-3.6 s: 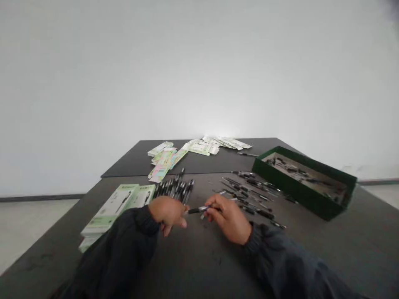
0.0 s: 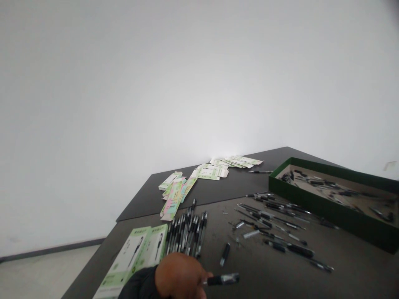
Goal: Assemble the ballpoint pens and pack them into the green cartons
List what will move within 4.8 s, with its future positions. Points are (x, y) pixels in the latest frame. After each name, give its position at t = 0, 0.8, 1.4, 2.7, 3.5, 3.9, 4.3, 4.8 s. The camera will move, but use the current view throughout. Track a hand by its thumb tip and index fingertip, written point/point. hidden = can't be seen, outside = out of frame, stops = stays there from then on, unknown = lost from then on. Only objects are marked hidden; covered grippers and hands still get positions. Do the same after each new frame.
black gel pen: (213, 281) (210, 273) (208, 267) (209, 264) stops

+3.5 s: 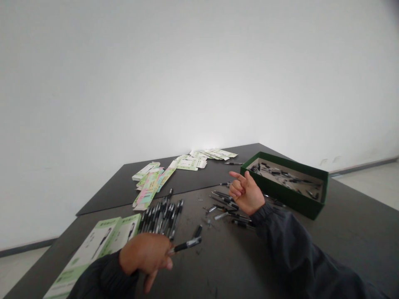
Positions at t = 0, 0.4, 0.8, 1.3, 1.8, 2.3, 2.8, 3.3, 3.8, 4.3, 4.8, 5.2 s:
black gel pen: (180, 247) (180, 246) (180, 247) (179, 246) (180, 245) (179, 242) (179, 243) (178, 243) (178, 239) (178, 236) stops
left hand: (166, 264)/(160, 277) (167, 265)/(168, 269) (166, 267)/(167, 271) (168, 264)/(167, 269) (167, 263)/(166, 267) (167, 260)/(166, 265) (167, 259)/(164, 265) (167, 260)/(163, 270) (167, 255)/(168, 254) (167, 252)/(172, 238) (166, 251)/(171, 236) (167, 251)/(171, 234)
right hand: (246, 171)/(233, 175) (237, 181)/(236, 173) (238, 176)/(237, 171) (245, 171)/(235, 173) (239, 174)/(228, 171) (241, 174)/(227, 174) (241, 174)/(230, 170) (242, 174)/(232, 167) (241, 175)/(227, 174) (232, 182)/(224, 181) (225, 190)/(223, 175) (219, 197)/(214, 188)

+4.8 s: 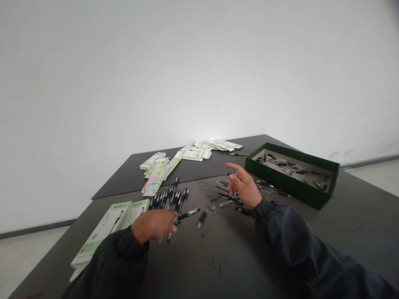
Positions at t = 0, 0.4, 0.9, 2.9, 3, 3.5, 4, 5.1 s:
black gel pen: (183, 217) (183, 216) (186, 220) (191, 219) (187, 219) (189, 214) (187, 208) (187, 208)
right hand: (229, 178)/(227, 164) (223, 185)/(218, 177) (202, 218)/(199, 216) (196, 204)/(195, 218) (188, 202)/(191, 216) (186, 202)/(188, 204) (202, 191)/(201, 189) (240, 180)/(236, 176)

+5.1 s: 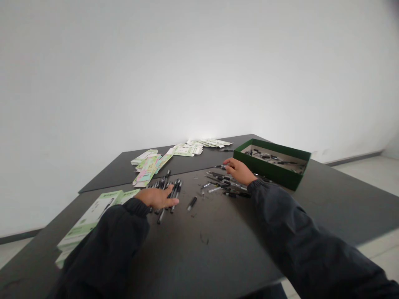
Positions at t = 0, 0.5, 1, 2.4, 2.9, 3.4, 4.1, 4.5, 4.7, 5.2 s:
right hand: (226, 168)/(223, 166) (210, 189)/(206, 185) (204, 197)/(203, 192) (204, 199)/(204, 195) stops

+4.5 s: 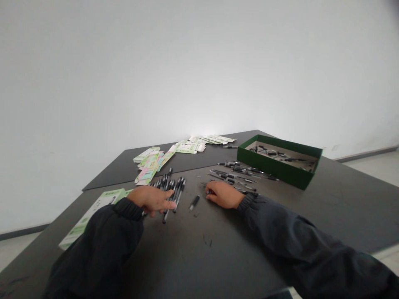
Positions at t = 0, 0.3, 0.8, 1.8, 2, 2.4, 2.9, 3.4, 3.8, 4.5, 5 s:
left hand: (175, 205)/(173, 192) (175, 205)/(173, 193) (174, 206)/(174, 195) (176, 210)/(176, 199) (176, 210)/(176, 199) (177, 211)/(176, 201) stops
right hand: (208, 198)/(207, 194) (208, 198)/(207, 195) (210, 196)/(207, 195) (208, 200)/(206, 197) (208, 199)/(205, 196) (207, 201)/(204, 194) (208, 199)/(207, 195) (204, 201)/(205, 189) (209, 197)/(207, 195) (208, 181)/(206, 190) (206, 186)/(202, 189)

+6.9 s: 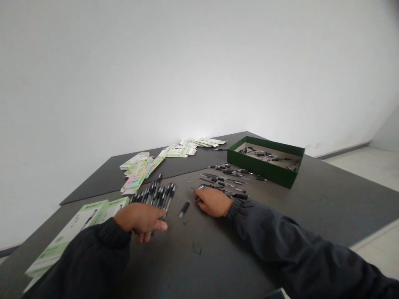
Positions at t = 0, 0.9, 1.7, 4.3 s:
pen barrel with black grip: (228, 172) (229, 171) (228, 160) hidden
right hand: (200, 204)/(197, 199) (234, 171)/(235, 172) (229, 162)/(228, 161) (224, 161)/(222, 157)

